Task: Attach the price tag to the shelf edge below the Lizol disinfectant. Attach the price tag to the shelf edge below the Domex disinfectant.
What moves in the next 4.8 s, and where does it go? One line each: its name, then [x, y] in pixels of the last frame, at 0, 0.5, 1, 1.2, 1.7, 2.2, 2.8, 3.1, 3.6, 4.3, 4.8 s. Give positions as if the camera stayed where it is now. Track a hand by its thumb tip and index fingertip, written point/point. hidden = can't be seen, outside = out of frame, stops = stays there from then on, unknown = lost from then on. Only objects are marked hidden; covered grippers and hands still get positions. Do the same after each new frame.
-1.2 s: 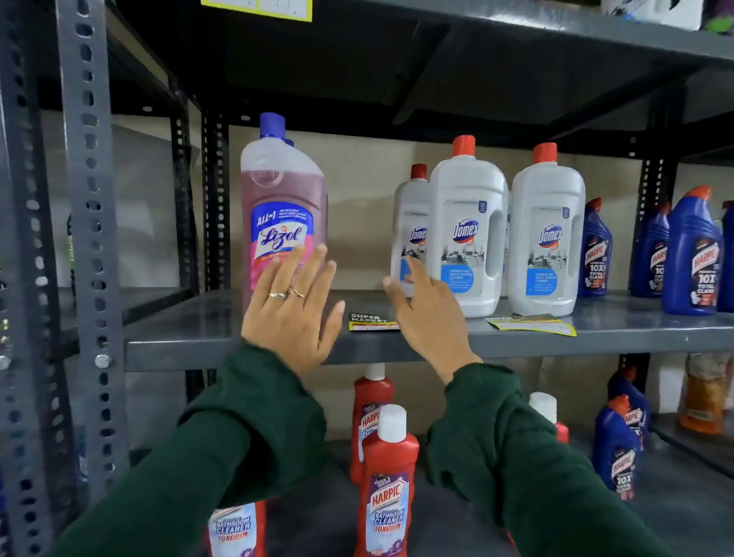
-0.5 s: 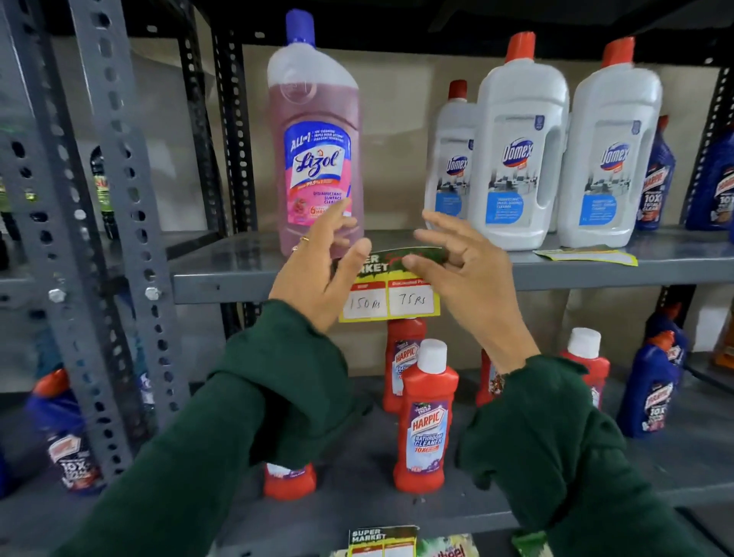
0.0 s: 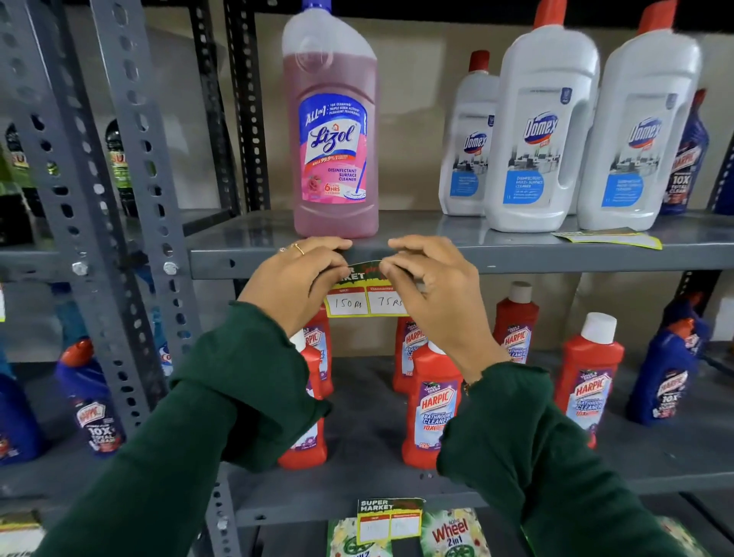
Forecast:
yellow price tag marked 150/75: [367, 292] [361, 305] [360, 285] [360, 278] [364, 278] [361, 278] [370, 279] stops
yellow price tag marked 200/160: [610, 239] [610, 239] [610, 239] [610, 239] [610, 239] [610, 239] [610, 239] [605, 239] [597, 238] [612, 283] [600, 282]
left hand: [345, 264]/[342, 269] [346, 276]/[329, 286] [339, 258]/[326, 272] [335, 247]/[326, 260] [342, 246]/[343, 236] [330, 245]/[340, 236] [321, 208]/[310, 177] [533, 219]/[509, 206] [582, 237]/[543, 243] [607, 251]/[603, 257] [605, 250]/[599, 258]
right hand: [391, 262]/[389, 259] [383, 275]/[386, 279] [384, 256]/[386, 258] [384, 249]/[386, 250] [369, 247]/[397, 230] [380, 243]/[409, 232] [443, 242]/[441, 215] [600, 204]/[602, 195] [620, 225]/[635, 186] [642, 252]/[644, 258] [634, 250]/[641, 258]

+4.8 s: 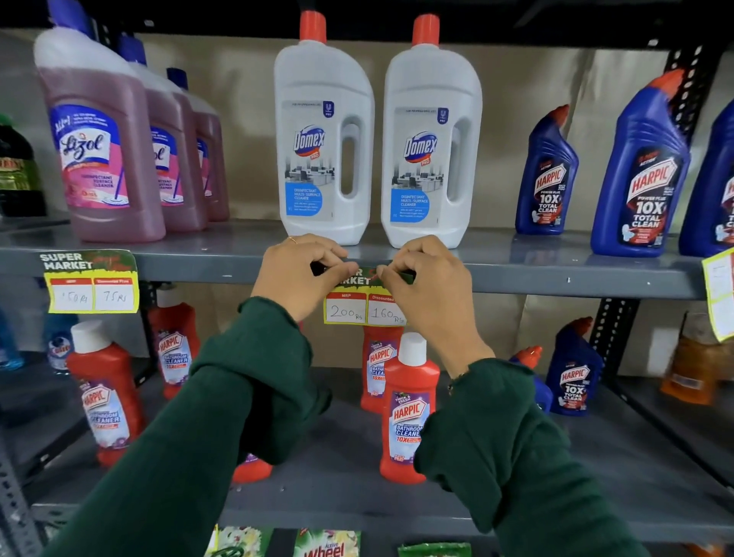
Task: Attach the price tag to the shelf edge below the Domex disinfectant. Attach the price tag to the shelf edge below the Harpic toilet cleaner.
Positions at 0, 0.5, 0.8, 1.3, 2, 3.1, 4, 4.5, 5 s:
yellow price tag marked 200/160: [365, 299] [365, 295] [371, 295] [374, 291] [331, 293] stops
yellow price tag marked 120/100: [721, 294] [721, 294] [721, 294] [721, 294] [721, 294] outside [718, 322] [715, 302] [721, 303]
left hand: [352, 266]/[345, 273] [354, 262]/[344, 264] [359, 256]/[352, 256] [346, 251]/[345, 261] [416, 232]/[441, 205] [721, 264]/[693, 252] [687, 293]/[682, 296] [682, 272]/[670, 270] [699, 265]/[670, 267]
right hand: [383, 267]/[393, 276] [384, 261]/[393, 269] [378, 262]/[411, 257] [401, 258]/[410, 262] [520, 249]/[504, 217] outside [720, 293]/[725, 301] [722, 274]/[733, 267] [732, 265]/outside

